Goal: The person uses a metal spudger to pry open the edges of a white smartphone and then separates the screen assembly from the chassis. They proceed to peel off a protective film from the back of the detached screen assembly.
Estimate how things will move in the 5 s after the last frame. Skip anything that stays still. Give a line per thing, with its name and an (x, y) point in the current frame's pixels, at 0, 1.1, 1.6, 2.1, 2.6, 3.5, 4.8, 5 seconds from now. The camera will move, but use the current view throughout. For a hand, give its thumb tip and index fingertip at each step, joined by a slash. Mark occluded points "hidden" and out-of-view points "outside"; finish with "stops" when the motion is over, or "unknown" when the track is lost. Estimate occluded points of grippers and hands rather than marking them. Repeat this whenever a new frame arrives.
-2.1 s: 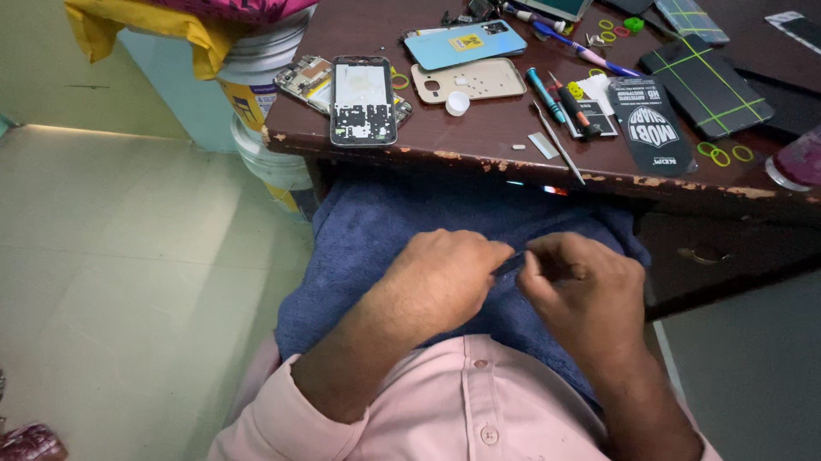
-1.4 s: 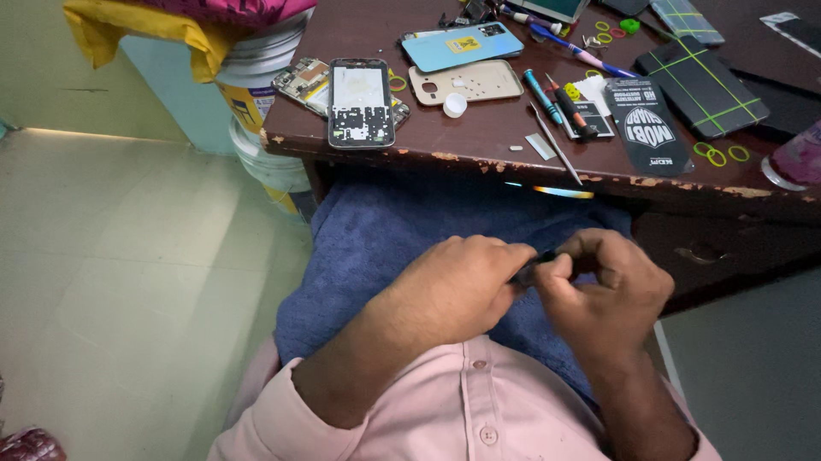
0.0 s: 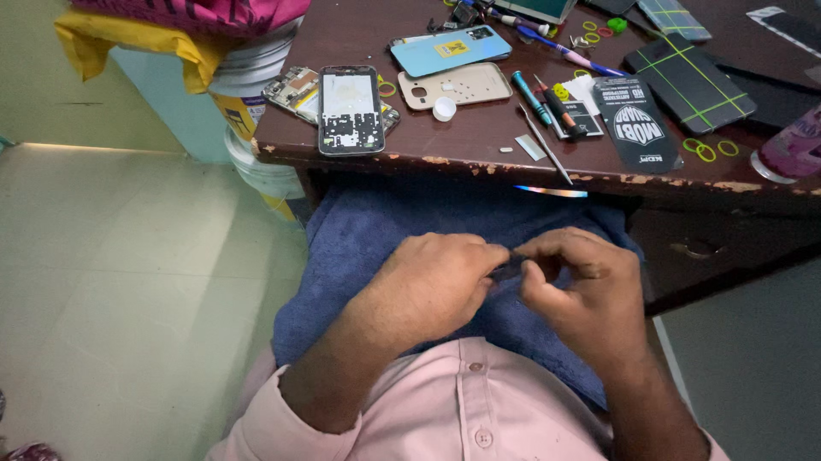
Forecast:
black phone screen assembly: (504, 269) (496, 245) (470, 208) (513, 255) (517, 248) (512, 258) (515, 265) (513, 267)
left hand: (493, 288)/(502, 264) (459, 223)/(484, 182) (482, 186)/(482, 161) (527, 253)/(532, 208) (516, 264)/(526, 216) (534, 241)/(540, 210) (533, 253)/(539, 213) (536, 251)/(543, 213)
right hand: (530, 267)/(525, 254) (574, 218)/(562, 216) (506, 288)/(513, 287) (578, 230)/(567, 228) (566, 238)/(567, 234) (605, 222)/(583, 223) (561, 245)/(571, 215) (581, 234)/(577, 220)

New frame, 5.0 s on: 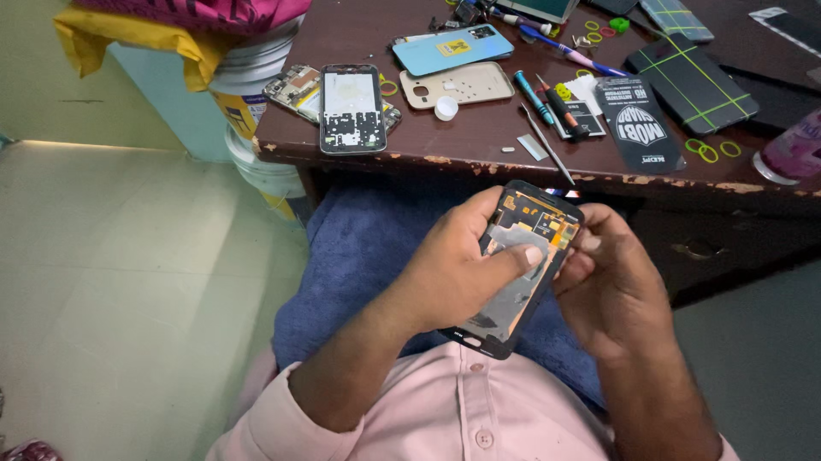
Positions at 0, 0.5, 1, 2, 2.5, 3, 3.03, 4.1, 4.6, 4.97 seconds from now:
black phone screen assembly: (516, 269) (519, 271) (516, 269) (515, 271) (508, 256) (511, 247) (511, 247) (509, 250) (505, 259) (511, 255)
left hand: (539, 253)/(546, 214) (541, 262)/(546, 224) (536, 255)/(538, 216) (533, 259)/(539, 222) (525, 249)/(525, 226) (523, 239)/(525, 213) (523, 239)/(525, 214) (521, 242)/(521, 218) (526, 247)/(523, 222) (533, 242)/(534, 217)
right hand: (584, 236)/(580, 221) (578, 241)/(581, 232) (575, 238)/(572, 221) (571, 241)/(575, 226) (561, 232)/(562, 221) (564, 226)/(564, 214) (564, 227)/(563, 215) (547, 244)/(559, 212) (560, 224)/(552, 217) (556, 230)/(560, 210)

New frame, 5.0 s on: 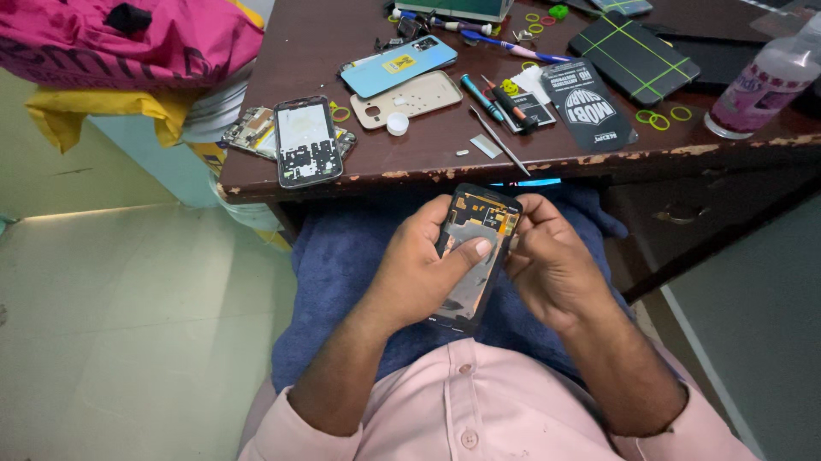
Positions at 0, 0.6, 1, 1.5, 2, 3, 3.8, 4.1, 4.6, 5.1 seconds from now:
left hand: (487, 245)/(486, 220) (486, 229)/(483, 210) (482, 228)/(481, 206) (482, 229)/(481, 208) (485, 238)/(482, 215) (488, 247)/(487, 224) stops
right hand: (514, 229)/(515, 209) (544, 222)/(531, 224) (522, 219)/(513, 227) (538, 231)/(528, 239) (514, 232)/(508, 240) (528, 224)/(517, 220) (531, 223)/(524, 220) (522, 227)/(523, 223) stops

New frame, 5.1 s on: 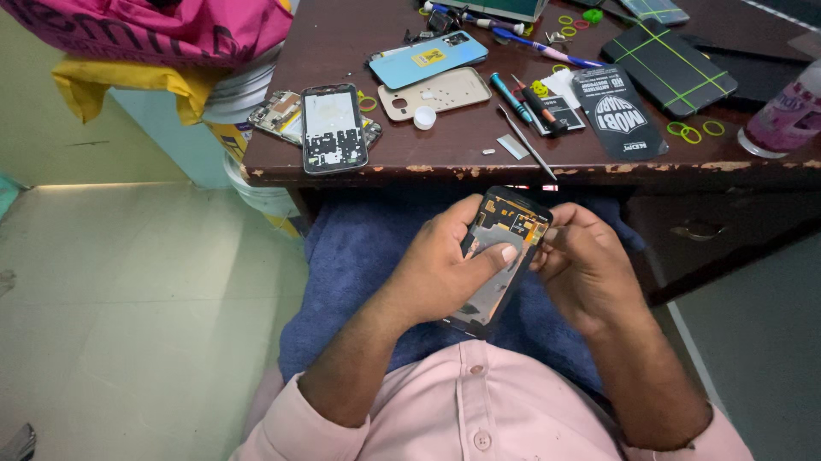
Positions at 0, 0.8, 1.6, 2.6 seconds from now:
left hand: (512, 251)/(511, 220) (510, 252)/(509, 222) (507, 252)/(506, 222) (503, 235)/(506, 208)

